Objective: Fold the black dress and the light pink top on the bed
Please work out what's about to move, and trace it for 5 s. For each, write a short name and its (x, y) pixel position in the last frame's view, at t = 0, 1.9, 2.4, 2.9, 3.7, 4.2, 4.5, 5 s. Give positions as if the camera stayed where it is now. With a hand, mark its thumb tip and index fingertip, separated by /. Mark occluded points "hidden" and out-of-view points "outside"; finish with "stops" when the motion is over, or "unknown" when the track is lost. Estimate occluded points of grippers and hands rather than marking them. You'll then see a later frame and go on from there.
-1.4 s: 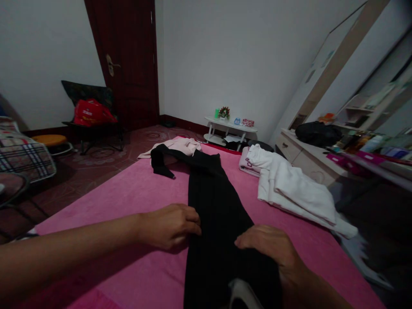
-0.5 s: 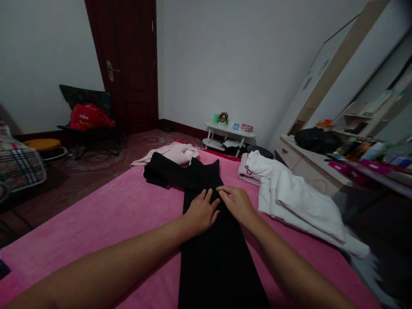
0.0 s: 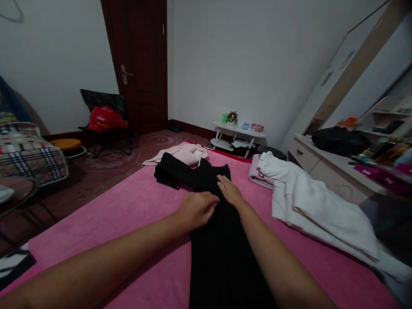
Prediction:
black dress: (220, 230) (220, 231) (216, 229) (216, 231) (216, 230) (216, 238) (215, 232) (216, 216)
left hand: (209, 196)/(215, 193) (211, 197)/(207, 177) (224, 206)/(221, 195) (234, 234)/(228, 225) (234, 240)/(228, 224) (243, 226)/(235, 226) (240, 229)/(233, 233) (232, 232)/(235, 219)
right hand: (218, 183)/(216, 176) (225, 202)/(230, 186) (235, 195)/(235, 187) (235, 198)/(228, 189) (230, 199)/(228, 191) (235, 195)/(230, 190) (242, 185)/(239, 178) (237, 163)/(236, 151)

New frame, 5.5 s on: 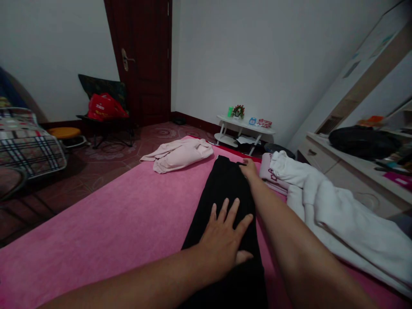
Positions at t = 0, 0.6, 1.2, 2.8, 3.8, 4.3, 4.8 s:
black dress: (223, 220) (221, 253) (219, 280) (256, 232) (232, 207) (233, 203) (263, 193)
left hand: (254, 258)/(251, 215) (241, 227)/(242, 217) (229, 213)/(235, 212) (222, 228)/(229, 236) (237, 184)/(231, 175) (223, 179)/(216, 167) (224, 184)/(236, 177)
right hand: (241, 167)/(241, 159) (246, 200)/(235, 189) outside (286, 249)/(263, 240) (241, 179)/(239, 173) (249, 181)/(257, 178) (285, 208)/(280, 197)

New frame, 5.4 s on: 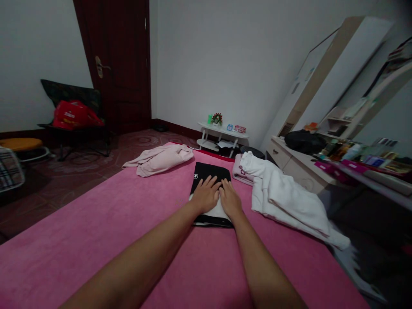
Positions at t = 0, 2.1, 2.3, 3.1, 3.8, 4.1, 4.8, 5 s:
black dress: (212, 192) (221, 172) (245, 140) (258, 160) (262, 163) stops
light pink top: (162, 159) (162, 159) (162, 159) (162, 159) (162, 159) (162, 159) (182, 172) (191, 177)
left hand: (219, 190)/(223, 180) (236, 213)/(245, 202) (239, 214)/(247, 204) (237, 220)/(241, 222) (232, 216)/(239, 218) (225, 205)/(228, 203) unknown
right hand: (223, 187)/(222, 178) (224, 180)/(224, 163) (249, 150)/(251, 134) (254, 157)/(259, 151) (222, 191)/(223, 184) (224, 192)/(223, 186) (226, 191)/(224, 187) (235, 185)/(232, 183)

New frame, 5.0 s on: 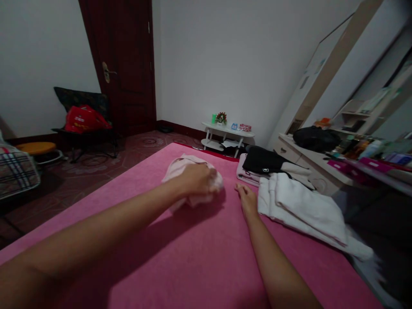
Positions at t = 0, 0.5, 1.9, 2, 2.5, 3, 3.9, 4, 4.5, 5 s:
light pink top: (192, 179) (201, 192) (216, 180) (216, 181) (198, 200) (199, 200) (198, 256) (198, 257) (191, 236) (191, 227)
left hand: (213, 187)/(212, 179) (226, 219)/(236, 210) (190, 173)/(192, 165) (192, 174)/(194, 166) (186, 167)/(188, 167) (184, 180)/(185, 173) (174, 192)/(183, 180) (170, 196)/(179, 185) (173, 149)/(176, 153) (179, 147)/(175, 132)
right hand: (239, 186)/(236, 184) (243, 184)/(236, 186) (234, 184)/(240, 177) (233, 187)/(240, 178) (216, 215)/(208, 206) (219, 221)/(207, 211) (234, 219)/(229, 194) (230, 225)/(226, 205) (245, 178)/(248, 181) (250, 176)/(260, 161)

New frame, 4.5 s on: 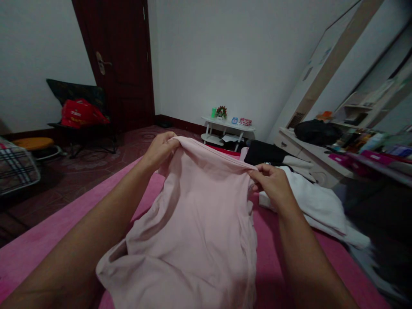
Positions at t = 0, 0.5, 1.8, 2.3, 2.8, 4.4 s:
light pink top: (196, 227) (196, 219) (197, 228) (198, 206) (200, 207) (197, 229)
left hand: (176, 142)/(178, 146) (182, 140)/(177, 124) (186, 177)/(181, 176) (189, 168)/(187, 157) (188, 175)/(188, 166) unknown
right hand: (250, 171)/(253, 174) (254, 169)/(265, 154) (232, 193)/(239, 198) (229, 182)/(232, 172) (223, 191)/(223, 182) (263, 290)/(249, 285)

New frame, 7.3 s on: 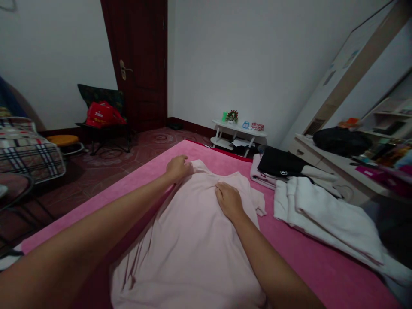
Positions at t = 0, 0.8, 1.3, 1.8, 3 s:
light pink top: (196, 236) (202, 231) (202, 229) (205, 233) (213, 236)
left hand: (191, 164)/(188, 161) (199, 171)/(195, 168) (203, 155)/(201, 155) (217, 180)/(214, 181) (221, 190)/(221, 187)
right hand: (218, 189)/(214, 186) (218, 190)/(216, 188) (215, 189)/(213, 185) (218, 190)/(218, 184) (281, 186)/(287, 181)

